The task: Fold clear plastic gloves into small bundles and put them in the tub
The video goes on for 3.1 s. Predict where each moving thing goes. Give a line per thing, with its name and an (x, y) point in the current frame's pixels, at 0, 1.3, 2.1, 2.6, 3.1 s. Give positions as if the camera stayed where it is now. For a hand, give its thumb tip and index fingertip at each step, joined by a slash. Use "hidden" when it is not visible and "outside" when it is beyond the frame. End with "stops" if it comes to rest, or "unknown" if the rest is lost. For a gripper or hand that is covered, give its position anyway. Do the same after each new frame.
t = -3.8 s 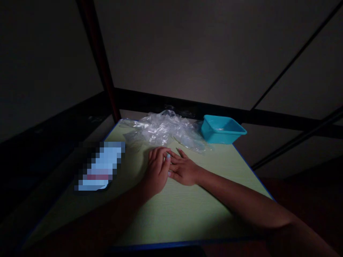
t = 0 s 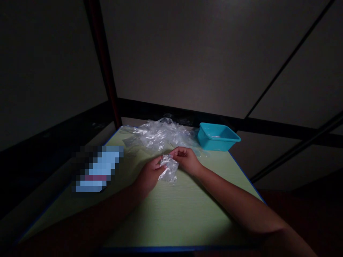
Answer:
clear plastic glove: (169, 169) (165, 170) (167, 159) (169, 165) (171, 166)
left hand: (171, 165)/(169, 157) (167, 160)/(168, 160) (162, 152)/(163, 149) (168, 162)/(168, 155) (171, 165)/(172, 160)
right hand: (170, 156)/(170, 156) (167, 161)/(170, 159) (169, 165)/(173, 166) (172, 167)/(175, 164) (173, 167)/(175, 156)

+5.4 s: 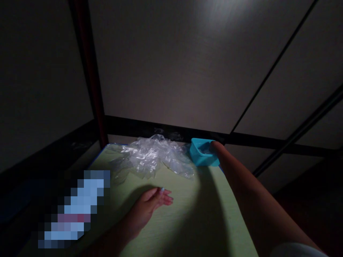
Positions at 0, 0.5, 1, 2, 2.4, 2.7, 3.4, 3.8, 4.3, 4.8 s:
clear plastic glove: hidden hidden (206, 148) (175, 129) (168, 185) (167, 186) (161, 211) (161, 200) (163, 209) (161, 212)
left hand: (166, 190)/(170, 193) (163, 190)/(170, 197) (160, 183)/(163, 192) (155, 178)/(154, 178) (163, 186)/(162, 187) (157, 179)/(151, 173) (167, 195)/(158, 194) (156, 178)/(150, 183) (165, 191)/(161, 188) (145, 179)/(164, 191)

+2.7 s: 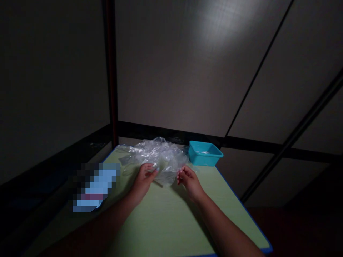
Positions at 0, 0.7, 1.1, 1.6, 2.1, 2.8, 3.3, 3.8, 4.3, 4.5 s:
clear plastic glove: (167, 176) (160, 194) (161, 186) (163, 192) (160, 191) (163, 189) (158, 194) (169, 199) (163, 193) (162, 195)
left hand: (158, 169)/(153, 167) (166, 182)/(159, 182) (157, 168)/(152, 173) (164, 177)/(161, 177) (149, 165)/(163, 177) (164, 175)/(163, 179) (154, 166)/(150, 172) (163, 177)/(160, 180) (162, 172)/(157, 177) (164, 175)/(160, 180)
right hand: (179, 170)/(181, 175) (169, 178)/(172, 181) (177, 171)/(179, 176) (174, 173)/(177, 177) (167, 183)/(167, 183) (170, 179)/(171, 186) (182, 166)/(177, 169) (180, 167)/(181, 174) (179, 169)/(179, 175) (177, 171)/(174, 178)

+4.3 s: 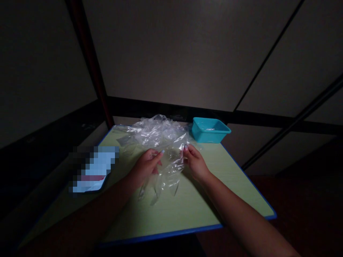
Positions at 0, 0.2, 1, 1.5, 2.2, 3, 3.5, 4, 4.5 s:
clear plastic glove: (167, 172) (166, 175) (157, 179) (163, 164) (167, 183) (178, 176) (178, 149) (172, 166) (172, 163)
left hand: (164, 152)/(160, 156) (166, 154)/(162, 159) (161, 151)/(163, 152) (156, 149)/(152, 146) (163, 150)/(170, 161) (164, 161)/(162, 153) (152, 142)/(158, 140) (159, 150)/(158, 150) (159, 151)/(158, 155)
right hand: (184, 147)/(184, 154) (181, 150)/(178, 157) (168, 171)/(165, 174) (182, 147)/(184, 162) (177, 157)/(178, 151) (189, 147)/(191, 151) (188, 142)/(189, 149) (188, 148)/(187, 151) (190, 146)/(188, 149)

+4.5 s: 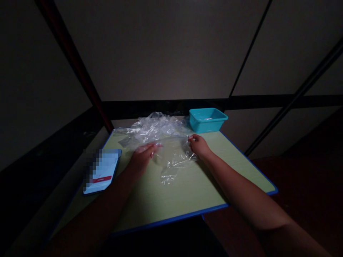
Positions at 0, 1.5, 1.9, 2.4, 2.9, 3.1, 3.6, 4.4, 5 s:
clear plastic glove: (173, 156) (172, 156) (172, 164) (169, 176) (169, 179) (167, 179) (167, 179) (168, 180) (168, 174)
left hand: (158, 146)/(157, 151) (159, 148)/(158, 144) (171, 179)/(172, 157) (170, 166)/(165, 147) (166, 162)/(161, 147) (154, 150)/(151, 150) (165, 157)/(158, 155) (161, 151)/(161, 142) (166, 161)/(163, 147)
right hand: (189, 138)/(187, 141) (188, 145)/(188, 146) (190, 143)/(191, 139) (173, 176)/(168, 151) (186, 193)/(168, 157) (188, 194)/(169, 158) (187, 194)/(169, 158) (184, 192)/(168, 157) (175, 166)/(170, 150)

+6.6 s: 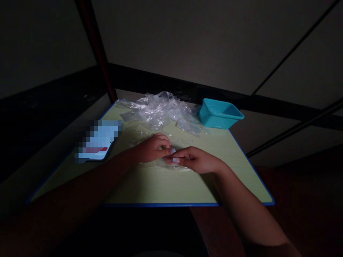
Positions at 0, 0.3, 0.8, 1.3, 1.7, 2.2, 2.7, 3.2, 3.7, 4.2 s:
clear plastic glove: (167, 156) (168, 157) (169, 156) (168, 157) (167, 155) (167, 155) (166, 158) (163, 158) (166, 163) (166, 164)
left hand: (175, 152)/(169, 155) (173, 159)/(167, 156) (169, 151)/(167, 152) (170, 147)/(170, 143) (171, 161)/(174, 142) (170, 162)/(171, 142) (169, 160)/(171, 138) (160, 135)/(159, 126) (159, 140)/(160, 130) (161, 140)/(164, 131)
right hand: (173, 164)/(168, 166) (174, 155)/(173, 162) (176, 156)/(178, 157) (178, 164)/(177, 161) (179, 159)/(175, 161) (178, 157)/(180, 162) (178, 162)/(179, 164) (179, 166)/(173, 168) (175, 165)/(173, 168) (175, 160)/(173, 161)

